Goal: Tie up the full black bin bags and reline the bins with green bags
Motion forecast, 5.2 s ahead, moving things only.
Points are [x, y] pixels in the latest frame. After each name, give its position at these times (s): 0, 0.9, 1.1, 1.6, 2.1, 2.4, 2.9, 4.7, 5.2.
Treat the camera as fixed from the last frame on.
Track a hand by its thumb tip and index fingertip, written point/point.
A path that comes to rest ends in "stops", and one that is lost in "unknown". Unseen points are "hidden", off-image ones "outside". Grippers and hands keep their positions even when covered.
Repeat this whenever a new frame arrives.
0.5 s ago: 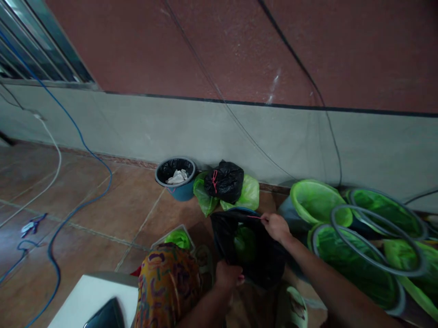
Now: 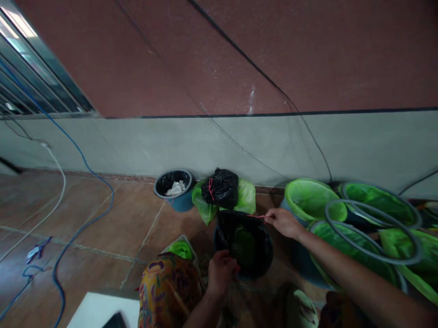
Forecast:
black bin bag with red drawstring: [243, 242] [255, 236] [257, 237] [255, 246] [254, 243] [251, 244] [252, 241] [246, 248] [251, 246]
left hand: [238, 258]/[230, 253] [244, 213]/[245, 210] [248, 204]/[246, 200] [255, 202]/[255, 196] [252, 227]/[256, 226] [248, 229]/[252, 220] [245, 213]/[247, 220] [247, 229]/[250, 231] [248, 227]/[254, 232]
right hand: [266, 218]/[265, 222] [263, 206]/[257, 202] [262, 211]/[255, 206] [243, 221]/[242, 224] [252, 201]/[251, 213] unknown

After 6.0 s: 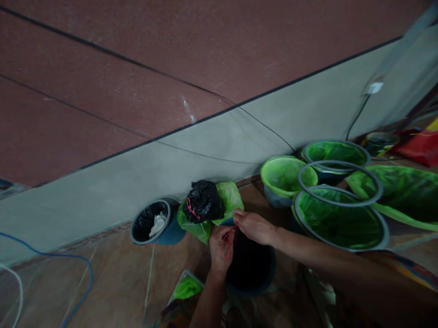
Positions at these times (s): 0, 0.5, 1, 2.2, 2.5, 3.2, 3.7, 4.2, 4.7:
left hand: [233, 230]/[237, 230] [226, 233]/[230, 237] [229, 224]/[230, 228] [240, 233]/[240, 242] [237, 233]/[236, 232] [234, 233]/[235, 232] [235, 238]/[241, 229] [238, 238]/[242, 241] [243, 239]/[241, 249]
right hand: [240, 225]/[237, 227] [251, 220]/[246, 222] [245, 225]/[244, 231] [244, 240]/[238, 236] [241, 238]/[238, 242] [240, 239]/[239, 243] [242, 239]/[241, 239] [242, 238]/[242, 242] [243, 241]/[242, 245]

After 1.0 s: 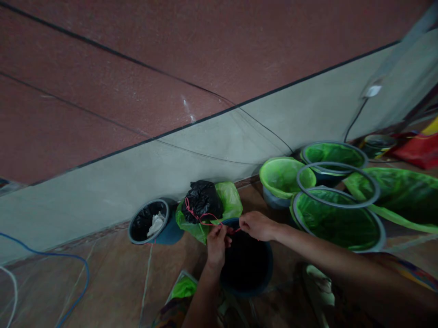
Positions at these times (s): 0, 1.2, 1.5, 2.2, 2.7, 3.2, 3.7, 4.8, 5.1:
left hand: [227, 225]/[229, 229] [238, 233]/[238, 243] [235, 233]/[234, 232] [232, 234]/[233, 232] [233, 239]/[239, 230] [236, 239]/[240, 242] [241, 239]/[239, 250] [233, 242]/[235, 244] [230, 240]/[234, 244]
right hand: [243, 225]/[242, 232] [242, 240]/[236, 237] [239, 239]/[236, 242] [238, 240]/[237, 243] [240, 240]/[239, 240] [240, 238]/[240, 242] stops

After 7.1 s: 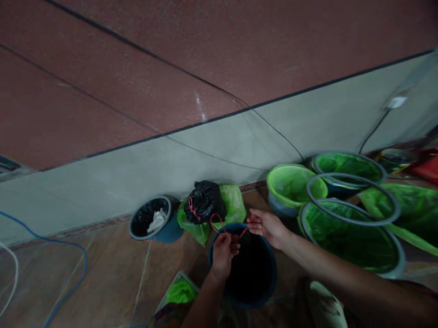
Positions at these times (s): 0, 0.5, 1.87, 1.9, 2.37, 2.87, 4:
black bin bag with red drawstring: [246, 265] [250, 272] [248, 271] [248, 271] [248, 272] [248, 272] [245, 274]
left hand: [232, 232]/[232, 238] [250, 253]/[253, 251] [237, 247]/[245, 243] [237, 247]/[245, 242] [233, 237]/[237, 238] [237, 243]/[242, 247] [238, 244]/[243, 245]
right hand: [250, 212]/[250, 218] [226, 230]/[231, 234] [251, 242]/[245, 245] [249, 241]/[243, 245] [240, 238]/[240, 245] [247, 243]/[246, 251] [243, 248]/[241, 250]

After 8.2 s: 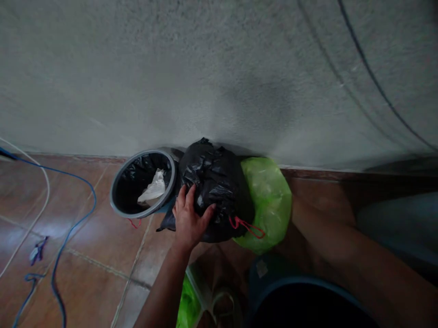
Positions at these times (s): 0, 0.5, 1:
black bin bag with red drawstring: [211, 200] [210, 203] [206, 212]
left hand: [211, 205]/[194, 186] [209, 205]/[194, 187] [193, 209]/[178, 191]

